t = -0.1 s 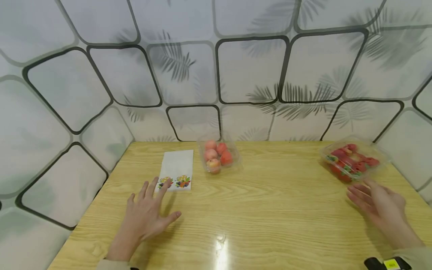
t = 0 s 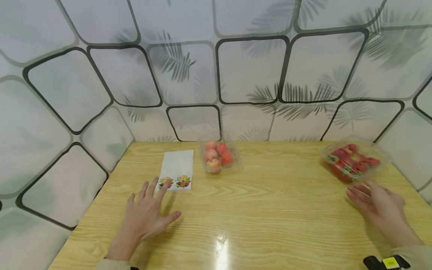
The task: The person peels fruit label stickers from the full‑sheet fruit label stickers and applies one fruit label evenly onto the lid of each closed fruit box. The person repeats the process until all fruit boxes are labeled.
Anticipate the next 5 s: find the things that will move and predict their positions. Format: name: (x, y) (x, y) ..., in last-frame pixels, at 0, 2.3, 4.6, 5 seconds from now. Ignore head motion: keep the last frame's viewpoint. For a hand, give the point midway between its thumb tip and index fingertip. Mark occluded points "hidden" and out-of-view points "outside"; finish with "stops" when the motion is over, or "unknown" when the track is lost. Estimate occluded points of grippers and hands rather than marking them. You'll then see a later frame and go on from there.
large clear plastic box of red fruit: (352, 160) hidden (348, 181) (339, 181)
left hand: (176, 194) (220, 195) (226, 197) (213, 193)

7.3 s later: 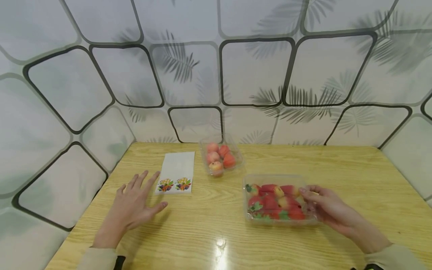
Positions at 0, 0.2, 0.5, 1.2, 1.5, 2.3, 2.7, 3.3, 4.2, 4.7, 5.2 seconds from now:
large clear plastic box of red fruit: (279, 200) (275, 202) (269, 204) (267, 205) stops
left hand: (164, 186) (162, 186) (160, 186) (163, 179) (162, 177) (162, 179) (161, 181) (161, 184) (162, 182) stops
right hand: (300, 191) (296, 191) (291, 194) (289, 195) (289, 187) (278, 204) stops

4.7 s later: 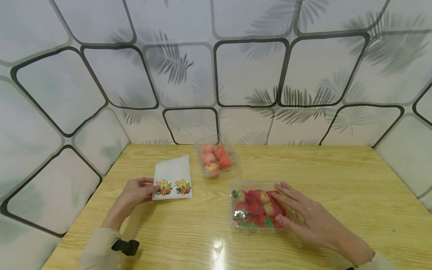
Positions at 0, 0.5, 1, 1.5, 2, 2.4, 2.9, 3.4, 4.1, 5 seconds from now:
white fruit label sticker sheet: (173, 178) (170, 179) (165, 179) (166, 173) (180, 171) (192, 175) (202, 177) (215, 182) (236, 192) (243, 203)
colorful fruit label sticker: (183, 187) (180, 185) (176, 178) (180, 171) (194, 171) (206, 176) (215, 178) (229, 185) (250, 208) (258, 211)
left hand: (158, 184) (156, 182) (150, 179) (151, 173) (164, 173) (176, 176) (185, 178) (198, 182) (219, 200) (230, 203)
right hand: (273, 204) (273, 205) (273, 207) (272, 210) (272, 211) (272, 211) (272, 211) (272, 211) (271, 211) (258, 209)

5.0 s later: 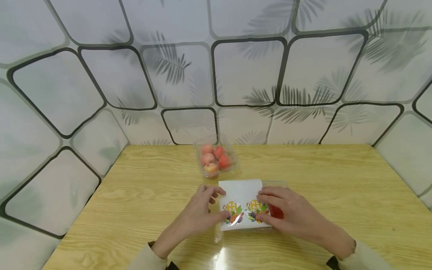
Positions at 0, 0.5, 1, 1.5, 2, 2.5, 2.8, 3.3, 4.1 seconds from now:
colorful fruit label sticker: (257, 211) (255, 210) (255, 207) (255, 207) (255, 207) (254, 208) (252, 208) (249, 208) (247, 209)
left hand: (228, 203) (245, 201) (247, 201) (244, 198) (244, 197) (243, 196) (243, 195) (240, 194) (237, 193)
right hand: (257, 209) (254, 208) (253, 201) (255, 199) (255, 201) (255, 204) (254, 204) (253, 206) (252, 210)

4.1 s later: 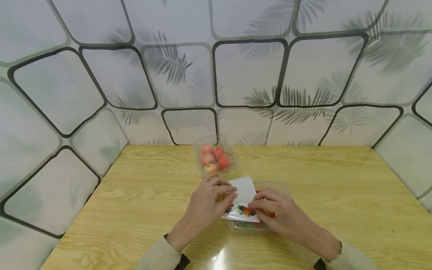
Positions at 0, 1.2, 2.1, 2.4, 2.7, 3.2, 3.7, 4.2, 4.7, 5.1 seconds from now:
white fruit label sticker sheet: (240, 199) (236, 199) (232, 198) (232, 198) (229, 199) (212, 199) (193, 204) (192, 216) (178, 198) (174, 198)
colorful fruit label sticker: (247, 210) (244, 212) (243, 211) (244, 211) (245, 211) (249, 204) (261, 198) (267, 198) (266, 200) (264, 201)
left hand: (237, 193) (233, 193) (230, 193) (229, 193) (226, 192) (210, 193) (192, 200) (192, 217) (178, 200) (218, 188)
right hand: (252, 210) (250, 216) (251, 218) (252, 218) (253, 217) (259, 210) (269, 199) (273, 191) (272, 192) (271, 194)

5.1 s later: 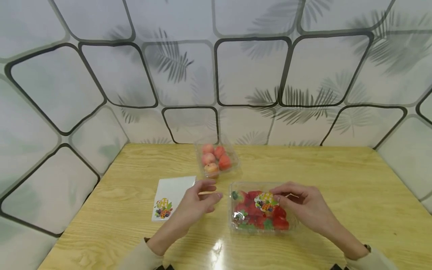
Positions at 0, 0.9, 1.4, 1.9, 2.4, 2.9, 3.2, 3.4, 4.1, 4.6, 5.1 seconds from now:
left hand: (219, 188) (236, 198) (235, 195) (245, 205) stops
right hand: (272, 195) (270, 193) (267, 192) (266, 194) (264, 197) stops

